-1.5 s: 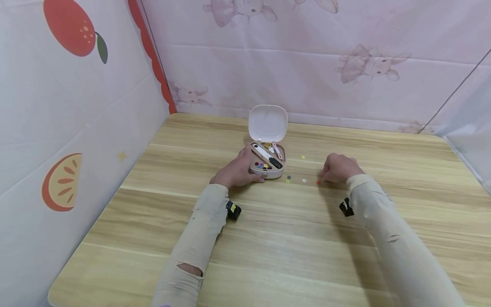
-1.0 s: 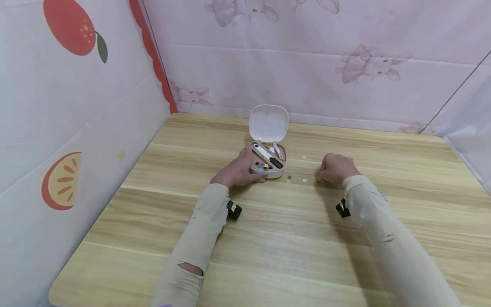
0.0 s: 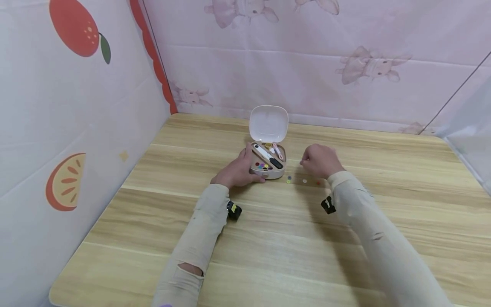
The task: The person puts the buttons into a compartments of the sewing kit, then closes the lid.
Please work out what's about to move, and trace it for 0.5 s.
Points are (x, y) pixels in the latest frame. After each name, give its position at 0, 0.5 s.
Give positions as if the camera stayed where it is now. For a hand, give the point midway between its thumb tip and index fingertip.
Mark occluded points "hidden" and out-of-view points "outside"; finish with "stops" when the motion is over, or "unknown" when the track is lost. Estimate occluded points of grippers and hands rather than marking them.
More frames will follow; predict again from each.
pale purple button: (301, 164) (282, 159)
right hand: (299, 163) (282, 161)

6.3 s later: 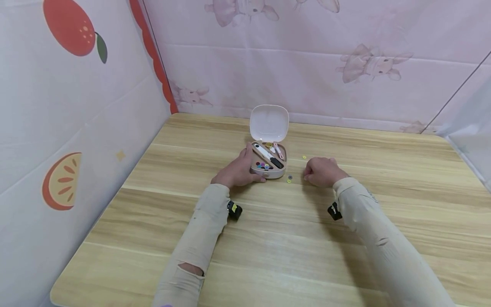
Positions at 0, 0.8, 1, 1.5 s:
white button: (305, 178) (296, 167) (290, 163) (271, 163)
right hand: (302, 179) (296, 165) (289, 162) (269, 162)

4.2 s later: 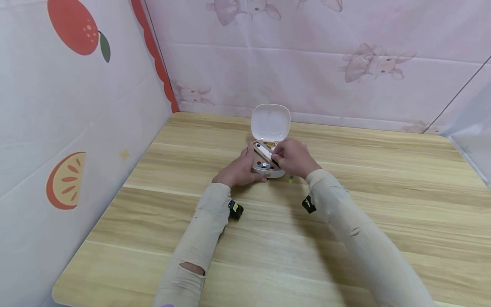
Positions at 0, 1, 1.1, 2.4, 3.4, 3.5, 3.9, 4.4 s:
red button: hidden (321, 182) (321, 182) (319, 179) (301, 165) (296, 163) (284, 161) (273, 163)
right hand: (269, 158) (305, 166) (309, 170) (316, 175) (300, 165) (295, 163) (282, 162) (271, 165)

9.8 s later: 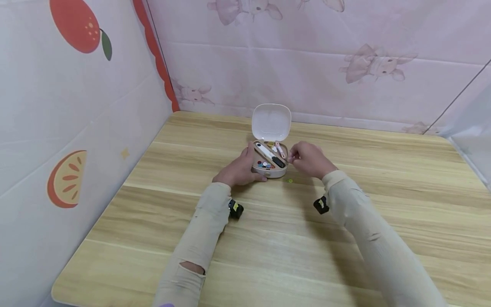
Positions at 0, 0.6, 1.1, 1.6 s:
gray button: (289, 162) (273, 165) stops
right hand: (288, 162) (271, 166) stops

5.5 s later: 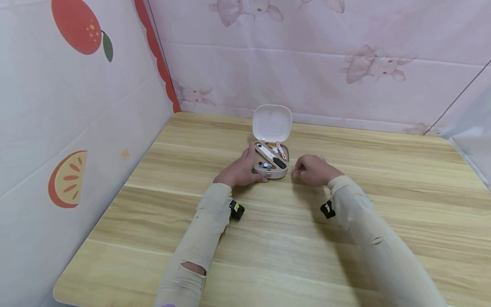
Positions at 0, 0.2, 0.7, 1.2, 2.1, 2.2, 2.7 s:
yellow-green button: (293, 177) (294, 169) (278, 164) (267, 165) stops
right hand: (293, 173) (292, 169) (276, 165) (266, 166) (265, 167) (266, 167) (268, 160)

